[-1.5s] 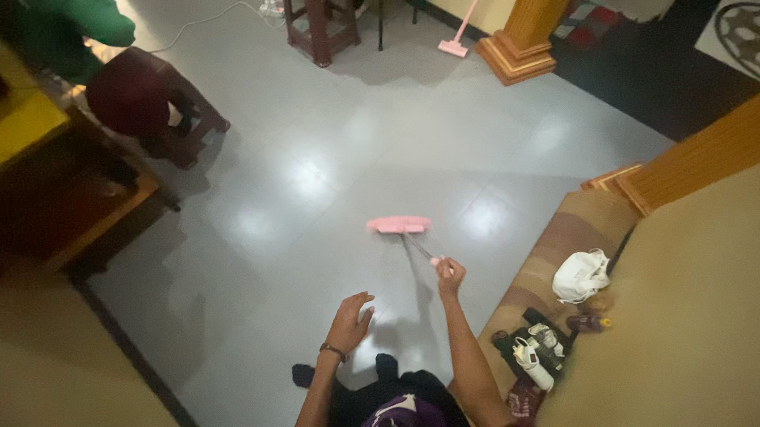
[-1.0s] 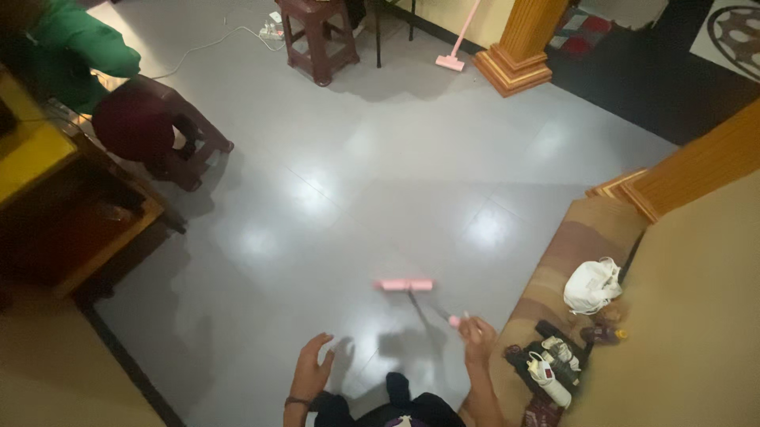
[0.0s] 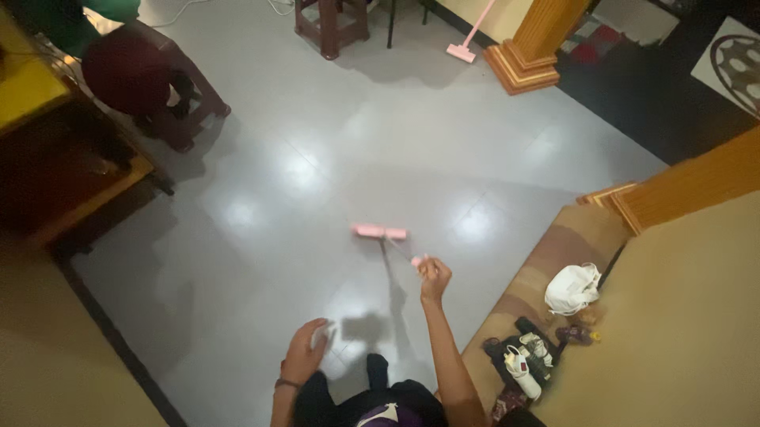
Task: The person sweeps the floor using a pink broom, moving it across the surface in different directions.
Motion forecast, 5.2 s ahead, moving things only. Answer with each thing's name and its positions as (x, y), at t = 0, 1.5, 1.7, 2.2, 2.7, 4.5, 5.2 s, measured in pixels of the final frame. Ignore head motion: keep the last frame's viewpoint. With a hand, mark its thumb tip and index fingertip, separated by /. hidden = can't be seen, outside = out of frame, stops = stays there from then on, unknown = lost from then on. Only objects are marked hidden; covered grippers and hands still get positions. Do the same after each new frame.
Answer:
pink broom with gray handle: (382, 234) (350, 225) (343, 228) (313, 244) (312, 201) (289, 163) (309, 142)
left hand: (325, 334)/(323, 320) (309, 319)/(309, 307) (291, 311)/(292, 298) (247, 301)/(250, 289) (287, 270)/(290, 260) (245, 217)/(248, 208) (283, 226)/(290, 218)
right hand: (428, 256)/(424, 271) (411, 263)/(405, 275) (389, 254)/(387, 268) (363, 276)/(359, 291) (356, 246)/(352, 256) (341, 186)/(343, 204) (335, 182)/(335, 196)

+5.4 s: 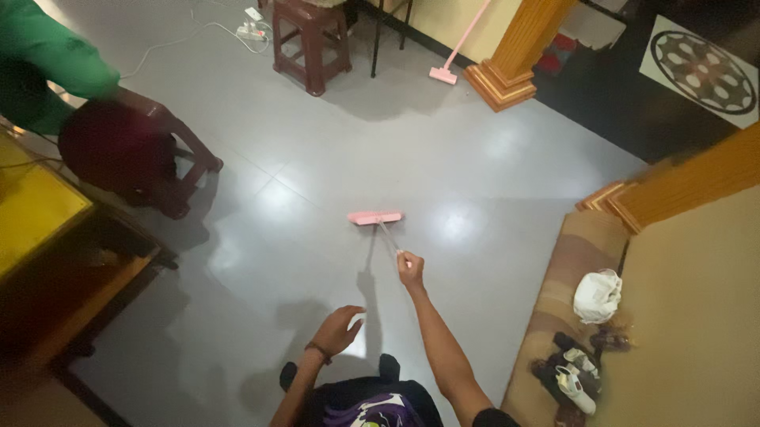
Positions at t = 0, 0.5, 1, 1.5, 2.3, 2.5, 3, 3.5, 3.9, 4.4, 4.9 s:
pink broom with gray handle: (379, 219) (406, 292) (409, 238) (411, 250) (422, 258) (426, 238) (436, 275) (432, 245) (438, 255) (438, 276) (423, 229)
left hand: (361, 323)/(362, 312) (348, 315)/(349, 305) (372, 313)/(373, 303) (357, 322)/(357, 311) (395, 329)/(396, 320) (397, 337)/(397, 328) (410, 338)/(410, 329) (415, 339)/(415, 328) (396, 347)/(394, 336) (390, 339)/(388, 328) (388, 345)/(386, 334)
right hand: (398, 248)/(405, 263) (480, 327)/(479, 345) (446, 263)/(444, 276) (490, 277)/(484, 284) (477, 299)/(477, 314) (473, 279)/(473, 294) (481, 298)/(479, 312) (480, 270)/(480, 285) (496, 272)/(494, 288) (503, 289)/(505, 306) (447, 268)/(452, 284)

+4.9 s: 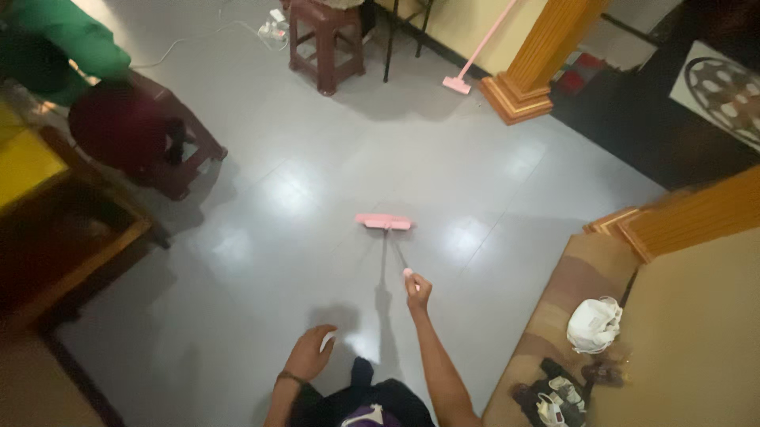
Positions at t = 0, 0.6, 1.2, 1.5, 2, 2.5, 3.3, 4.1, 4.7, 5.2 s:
pink broom with gray handle: (387, 224) (402, 313) (407, 282) (410, 278) (437, 226) (435, 291) (428, 266) (350, 352) outside (326, 423)
left hand: (332, 340)/(334, 328) (345, 343)/(348, 332) (426, 323)/(432, 317) (423, 337)/(429, 325) (393, 342)/(395, 324) (355, 324)/(354, 311) (319, 324)/(320, 311) (234, 399)/(241, 380) outside outside
right hand: (408, 267)/(411, 285) (457, 341)/(447, 353) (426, 313)/(423, 322) (419, 326)/(416, 339) (460, 285)/(456, 295) (461, 323)/(455, 338) (446, 312)/(440, 327) (372, 410)/(354, 422) outside outside

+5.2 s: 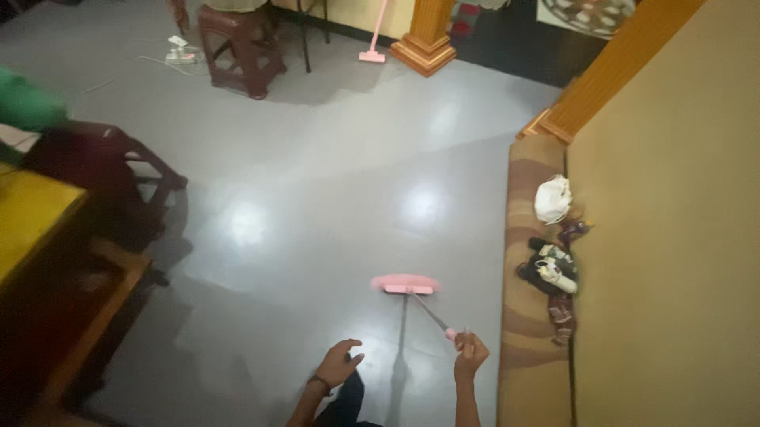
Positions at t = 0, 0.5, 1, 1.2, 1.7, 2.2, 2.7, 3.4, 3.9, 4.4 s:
pink broom with gray handle: (408, 288) (403, 250) (422, 213) (438, 196) (498, 226) (492, 196) (483, 160) (497, 122) (522, 73) (526, 86)
left hand: (363, 356)/(361, 345) (359, 289)/(355, 280) (368, 277)/(361, 269) (401, 277)/(392, 268) (442, 281)/(435, 272) (474, 251)/(473, 238) (476, 201)/(480, 193) (459, 157)/(454, 152) (494, 119)/(490, 118) (471, 120)/(465, 120)
right hand: (469, 325)/(462, 343) (463, 258)/(460, 270) (475, 217)/(480, 231) (492, 228)/(493, 238) (527, 247)/(523, 258) (502, 231)/(504, 247) (484, 181)/(481, 189) (511, 159)/(510, 168) (530, 96)/(531, 105) (541, 102)/(538, 111)

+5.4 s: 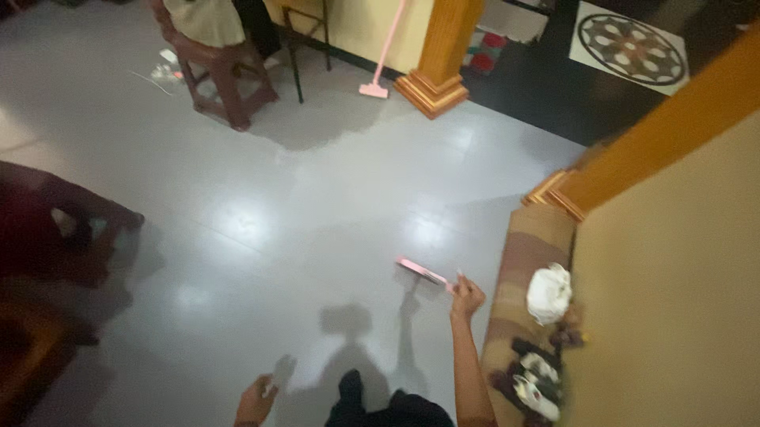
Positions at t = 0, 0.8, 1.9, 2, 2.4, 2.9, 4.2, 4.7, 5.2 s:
pink broom with gray handle: (423, 272) (390, 410) (328, 265) (320, 252) (335, 241) (323, 238) (274, 272) (300, 388) outside
left hand: (281, 380)/(273, 370) outside (379, 310)/(375, 300) (374, 297)/(370, 290) (392, 264)/(386, 257) (364, 255)/(358, 252) (316, 325)/(313, 311) outside outside
right hand: (460, 272)/(456, 284) outside (357, 306)/(370, 320) (351, 295)/(364, 308) (391, 247)/(402, 261) (350, 236)/(363, 247) (283, 328)/(303, 337) outside outside

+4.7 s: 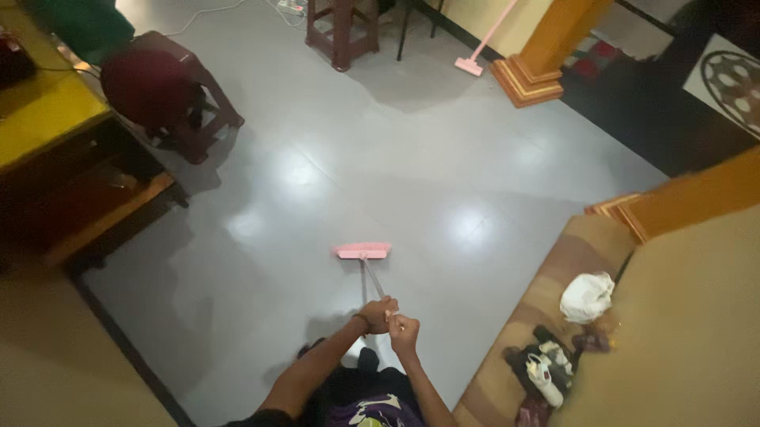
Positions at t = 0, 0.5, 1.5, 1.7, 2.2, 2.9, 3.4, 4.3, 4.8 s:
pink broom with gray handle: (362, 253) (330, 299) (290, 400) (300, 378) (331, 394) (336, 338) (288, 414) (438, 377) (450, 291)
left hand: (398, 325)/(395, 311) (346, 377)/(348, 359) outside outside (249, 422)/(253, 409) outside/(261, 420) outside outside/(362, 413) (355, 337)/(361, 324)
right hand: (387, 309)/(395, 330) (332, 358)/(332, 381) outside outside outside (380, 386)/(372, 401) (307, 423)/outside outside (464, 356)/(460, 377)

